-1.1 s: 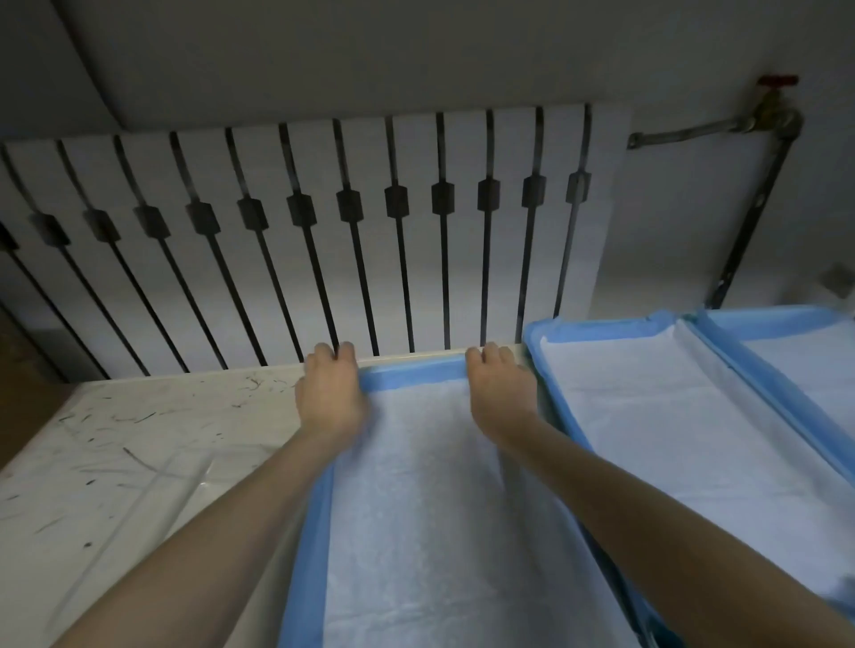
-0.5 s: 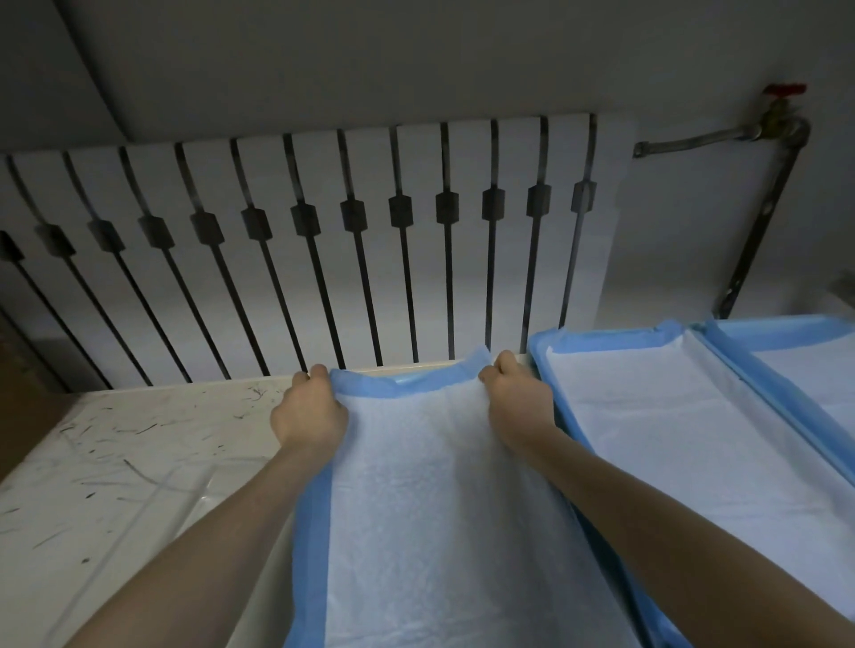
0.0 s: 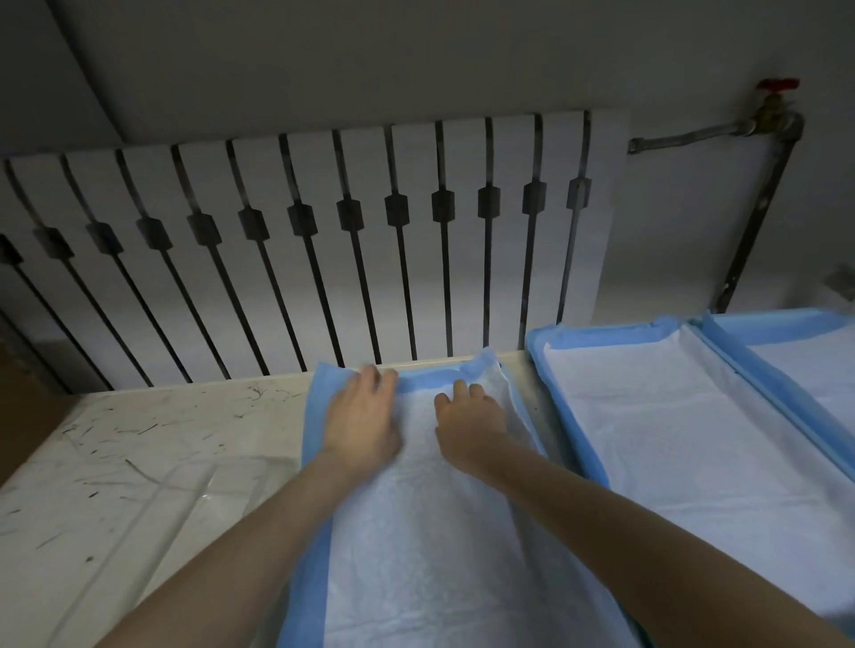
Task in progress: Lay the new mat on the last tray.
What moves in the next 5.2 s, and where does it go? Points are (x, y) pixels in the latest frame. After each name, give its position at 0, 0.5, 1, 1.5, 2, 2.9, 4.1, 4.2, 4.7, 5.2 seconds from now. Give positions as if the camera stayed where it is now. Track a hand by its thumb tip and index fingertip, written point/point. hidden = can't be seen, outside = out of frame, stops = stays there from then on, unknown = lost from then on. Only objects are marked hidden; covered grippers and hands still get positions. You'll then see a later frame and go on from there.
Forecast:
white pad with blue border: (434, 514) (443, 532) (446, 557) (436, 568) (434, 568) (438, 575) (443, 556) (449, 550) (449, 553) (441, 547)
left hand: (380, 413)/(385, 379) (391, 452)/(378, 419) (348, 586)/(364, 448) outside/(365, 536) outside/(363, 540) outside/(348, 624) (399, 522)/(393, 478) (390, 525)/(391, 473) (386, 473)/(386, 418) (382, 526)/(391, 480)
right hand: (443, 421)/(446, 398) (434, 419)/(459, 383) (466, 534)/(475, 472) (490, 594)/(477, 503) outside/(413, 587) outside/(522, 619) (452, 508)/(434, 469) (475, 475)/(467, 446) (442, 417)/(435, 389) (472, 492)/(450, 452)

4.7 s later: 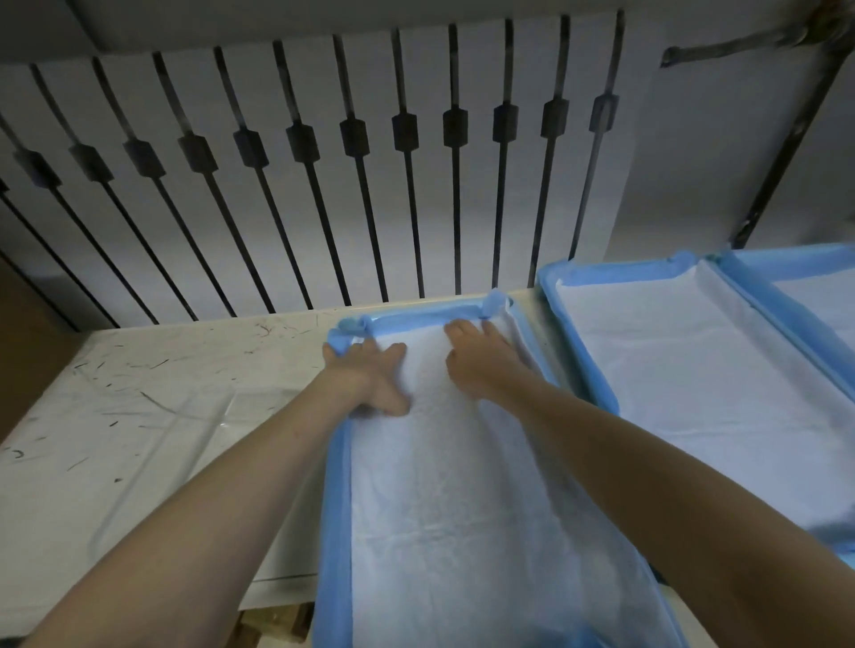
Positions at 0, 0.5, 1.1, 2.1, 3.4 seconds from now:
white pad with blue border: (461, 474) (455, 468) (457, 492) (483, 437) (490, 442)
light blue plastic tray: (465, 478) (465, 478) (465, 478) (479, 427) (496, 432)
clear plastic container: (207, 468) (207, 468) (207, 468) (207, 468) (155, 446)
left hand: (401, 402)/(399, 352) (399, 449)/(406, 408) (381, 640)/(379, 515) (425, 607)/(446, 568) (98, 517)/(115, 491)
right hand: (455, 350)/(447, 324) (484, 419)/(463, 383) (591, 603)/(573, 576) (574, 579)/(578, 552) (423, 558)/(415, 550)

